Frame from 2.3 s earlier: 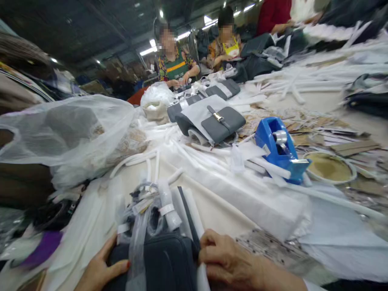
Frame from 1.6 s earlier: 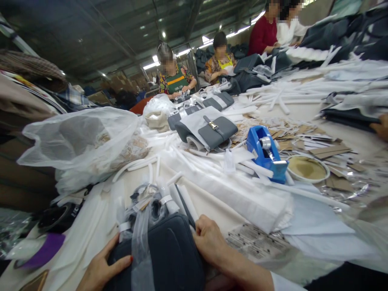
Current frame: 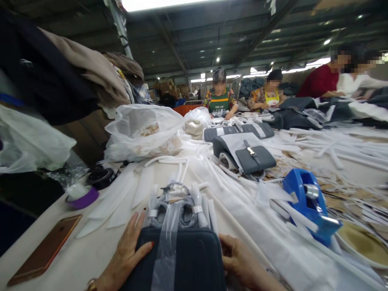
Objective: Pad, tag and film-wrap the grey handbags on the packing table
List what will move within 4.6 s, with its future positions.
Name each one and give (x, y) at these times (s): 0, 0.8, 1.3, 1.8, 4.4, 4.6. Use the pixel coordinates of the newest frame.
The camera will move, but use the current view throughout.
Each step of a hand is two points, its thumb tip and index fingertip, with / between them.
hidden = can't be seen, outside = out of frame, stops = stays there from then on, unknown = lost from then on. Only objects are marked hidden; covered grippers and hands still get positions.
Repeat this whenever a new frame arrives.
grey handbag with film band: (177, 252) (122, 221) (162, 212) (152, 221) (155, 218) (153, 226)
white foam padding strip: (143, 188) (143, 188) (143, 188) (146, 180) (141, 230) (140, 246)
right hand: (211, 259)/(210, 258) (109, 195)/(105, 197) (136, 220)/(140, 219) (127, 223)/(138, 230) (126, 227)/(141, 229) (130, 229)/(139, 231)

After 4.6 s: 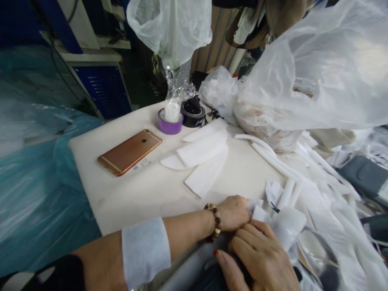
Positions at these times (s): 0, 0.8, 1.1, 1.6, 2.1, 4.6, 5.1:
grey handbag with film band: (242, 271) (232, 260) (235, 267) (240, 281) (243, 273) outside outside
white foam padding strip: (203, 260) (194, 250) (205, 251) (212, 251) (214, 249) hidden hidden
left hand: (245, 217)/(243, 219) (171, 276)/outside (194, 279)/outside (197, 270)/(206, 271) (205, 273)/(211, 277) outside unknown
right hand: (219, 250)/(227, 266) (224, 248)/(217, 232) unknown

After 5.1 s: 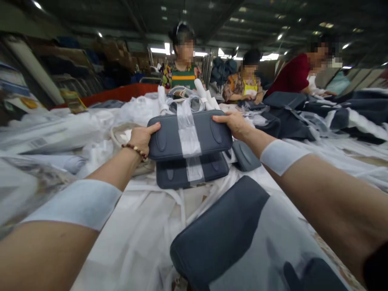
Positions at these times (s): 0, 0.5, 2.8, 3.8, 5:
grey handbag with film band: (189, 131) (193, 143) (148, 160) stops
right hand: (211, 121)/(212, 119) (212, 133)/(214, 129) unknown

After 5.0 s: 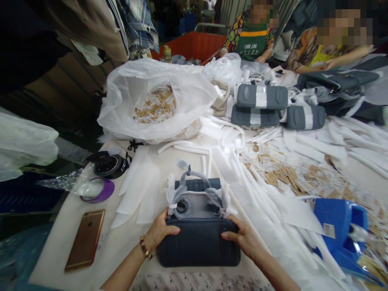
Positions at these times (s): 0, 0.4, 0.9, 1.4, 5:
left hand: (181, 228)/(180, 209) (181, 224)/(178, 211) (180, 221)/(173, 214) (176, 221)/(168, 213) (192, 194)/(193, 201)
right hand: (223, 234)/(223, 227) (221, 219)/(227, 207) (216, 209)/(217, 204) (196, 231)/(192, 216) (226, 218)/(225, 215)

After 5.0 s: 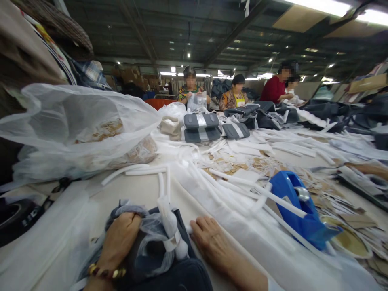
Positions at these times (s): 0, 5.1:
grey handbag with buckle: (155, 255) (168, 239)
left hand: (139, 211)/(142, 224) (166, 204)/(172, 207)
right hand: (192, 236)/(190, 232) (169, 201)/(161, 198)

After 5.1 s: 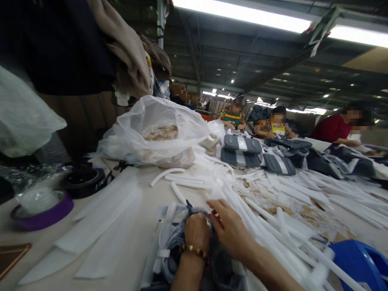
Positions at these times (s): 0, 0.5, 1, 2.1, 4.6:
grey handbag with buckle: (191, 259) (192, 279) outside stops
translucent wrapping film strip: hidden (206, 226) (204, 234) (208, 264) outside
left hand: (202, 219)/(205, 226) (199, 226)/(206, 230) (210, 249)/(211, 265) (200, 264)/(203, 281) (210, 276)/(215, 265)
right hand: (211, 219)/(202, 212) (211, 242)/(209, 222) (212, 235)/(203, 216) (217, 270)/(208, 263) outside

